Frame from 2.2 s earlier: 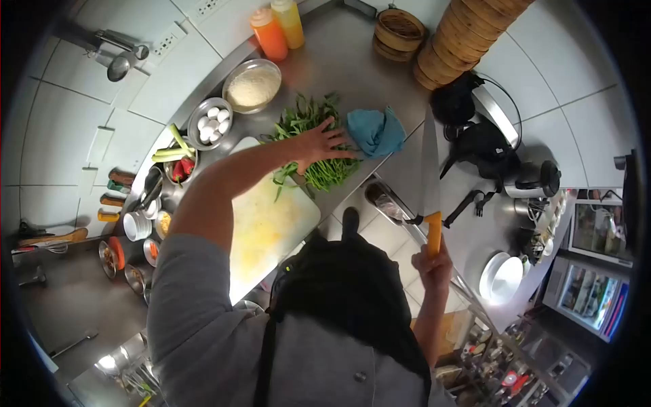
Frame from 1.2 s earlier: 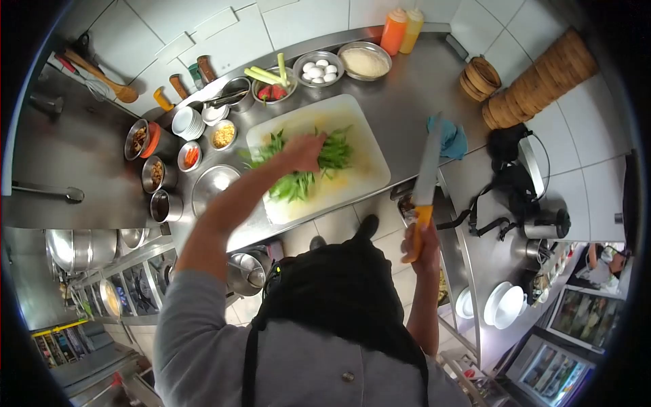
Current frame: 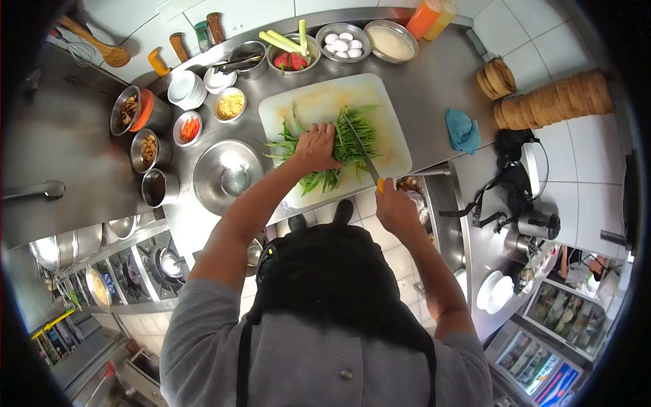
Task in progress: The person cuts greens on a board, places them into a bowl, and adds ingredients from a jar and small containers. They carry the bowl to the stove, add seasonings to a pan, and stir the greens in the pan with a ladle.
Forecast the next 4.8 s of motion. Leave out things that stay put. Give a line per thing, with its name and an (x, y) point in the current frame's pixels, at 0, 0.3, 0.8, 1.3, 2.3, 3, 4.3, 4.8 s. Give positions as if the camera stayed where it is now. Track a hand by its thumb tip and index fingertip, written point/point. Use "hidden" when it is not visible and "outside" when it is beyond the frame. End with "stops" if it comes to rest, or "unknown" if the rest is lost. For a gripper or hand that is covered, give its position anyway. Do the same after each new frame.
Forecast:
bunch of leafy greens: (328, 146) (329, 144) (330, 145) (329, 145) (336, 138) (304, 136) (226, 184) (231, 177)
chef's knife with orange handle: (366, 158) (360, 150) (343, 164) (328, 151) (414, 112) stops
left hand: (338, 163)/(329, 130) (335, 167)/(327, 130) (320, 165)/(311, 136) (312, 166)/(308, 141) (325, 189)/(292, 138) (303, 156)/(294, 122) (204, 192)/(195, 185) (208, 160)/(200, 150)
right hand: (379, 192)/(388, 187) (365, 179)/(374, 174) (360, 209)/(370, 202) (343, 184)/(352, 178) (422, 141)/(433, 121) (315, 152)/(302, 118) (224, 172)/(221, 170) (279, 121)/(278, 112)

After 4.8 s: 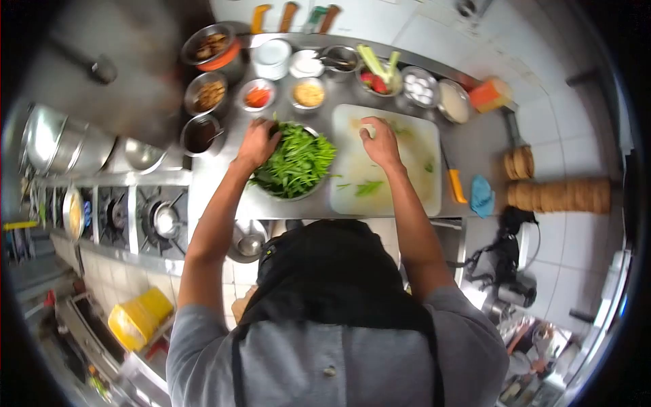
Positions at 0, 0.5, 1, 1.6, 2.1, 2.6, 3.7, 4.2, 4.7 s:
left hand: (280, 134)/(275, 121) (313, 150)/(312, 145) (372, 180)/(362, 163) (375, 153)/(365, 139) (357, 144)/(364, 142) (264, 128)/(263, 125) (236, 171)/(234, 167) (349, 223)/(354, 200) (331, 306)/(330, 296)
right hand: (365, 130)/(366, 122) (384, 179)/(378, 171) (394, 172)/(399, 154) (414, 181)/(418, 173) (378, 156)/(366, 140) (339, 135)/(338, 129) (332, 154)/(333, 154) (400, 320)/(400, 319) (399, 388)/(398, 386)

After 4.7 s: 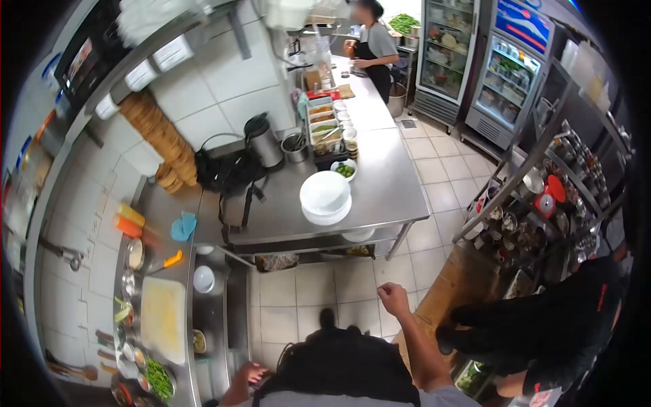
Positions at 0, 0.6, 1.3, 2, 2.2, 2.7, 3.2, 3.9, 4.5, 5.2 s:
left hand: (267, 371)/(264, 368) (345, 286)/(339, 288) (385, 247)/(387, 260) (440, 216)/(440, 223) (428, 194)/(430, 199) (413, 155)/(414, 157) (447, 136)/(447, 140) (472, 151)/(473, 157) (458, 206)/(458, 214) (536, 216)/(535, 218)
right hand: (380, 289)/(380, 289) (431, 203)/(429, 201) (467, 137)/(465, 137) (429, 104)/(427, 105) (445, 139)/(446, 140) (455, 117)/(455, 118) (403, 91)/(402, 92) (413, 111)/(411, 113) (405, 158)/(403, 159) (601, 185)/(602, 186)

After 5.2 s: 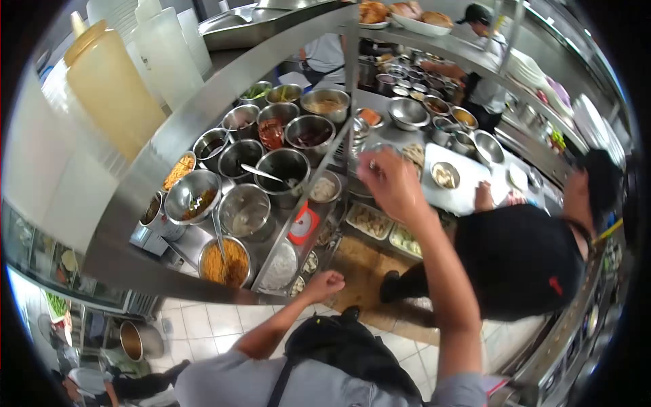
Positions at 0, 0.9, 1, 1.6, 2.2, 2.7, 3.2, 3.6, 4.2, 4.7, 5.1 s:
left hand: (342, 285)/(340, 280) (332, 256)/(327, 238) (323, 236)/(313, 217) (321, 243)/(334, 241) (307, 286)/(311, 292) (279, 306)/(286, 311) (276, 319)/(283, 324) (270, 334)/(275, 338) (309, 313)/(312, 320) (459, 330)/(449, 335) outside
right hand: (365, 171)/(364, 161) (316, 99)/(317, 95) (317, 103)/(320, 99) (338, 102)/(336, 104) (301, 144)/(301, 145) (197, 207)/(197, 199) (186, 181)/(185, 173) (195, 204)/(195, 200) (221, 206)/(218, 198) (507, 361)/(505, 359) unknown

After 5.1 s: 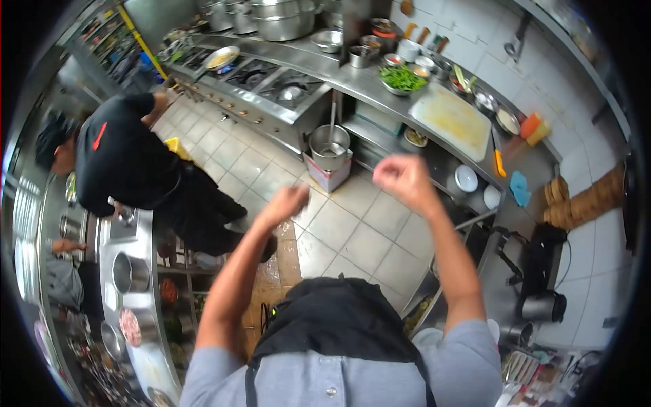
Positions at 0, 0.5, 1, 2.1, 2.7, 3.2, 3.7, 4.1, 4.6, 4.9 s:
small glass jar with yellow label: hidden hidden hidden hidden outside outside (408, 16) (400, 76) (382, 49) (365, 60)
red jar lid: hidden hidden hidden hidden outside outside (418, 15) (408, 77) (442, 98) (443, 99)
pinch of red chili strips: hidden hidden hidden (399, 55) (405, 76) stops
left hand: (307, 185)/(303, 205) (398, 43)/(399, 50) (395, 57)/(397, 53) (344, 71)/(343, 74) (376, 57)/(376, 59) (370, 48)/(370, 50) (407, 30)/(399, 16) (401, 68)/(412, 79) (388, 48)/(391, 46) (380, 57)/(368, 51)
right hand: (378, 177)/(379, 175) (410, 60)/(411, 58) (410, 60)/(410, 60) (400, 48)/(399, 49) outside outside (411, 6)/(418, 8) (406, 66)/(407, 63) (437, 88)/(438, 82) (400, 54)/(401, 55)

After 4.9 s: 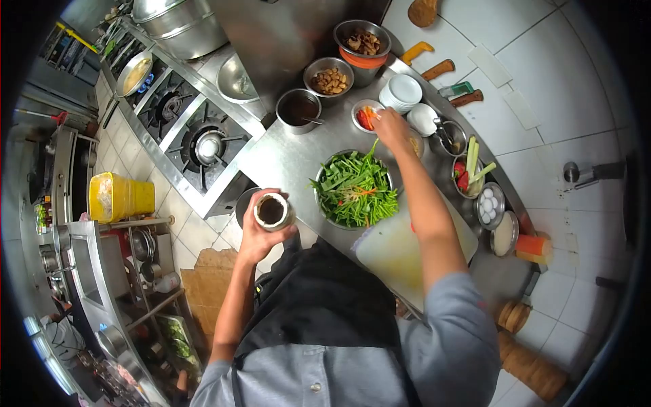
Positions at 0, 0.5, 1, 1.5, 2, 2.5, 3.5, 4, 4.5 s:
small glass jar with yellow label: (273, 212) (274, 219) (301, 198) (299, 195) (390, 205) (376, 255) (357, 190) (358, 191) (330, 188)
small metal spoon: hidden hidden hidden hidden (477, 314) (456, 290) (376, 205) (373, 204) (361, 204)
left hand: (296, 229)/(279, 193) (297, 237)/(283, 203) (320, 224)/(314, 189) (313, 219)/(313, 188) (378, 234)/(396, 209) (360, 278)/(392, 261) (364, 216)/(379, 178) (352, 207)/(376, 179) (345, 211)/(334, 174)
right hand: (377, 121)/(380, 118) (378, 110)/(379, 111) (394, 173)/(396, 174) (452, 141)/(451, 142) (485, 327)/(480, 322) (453, 373)/(457, 366) (383, 212)/(383, 207) (380, 207)/(373, 204) (398, 214)/(385, 208)

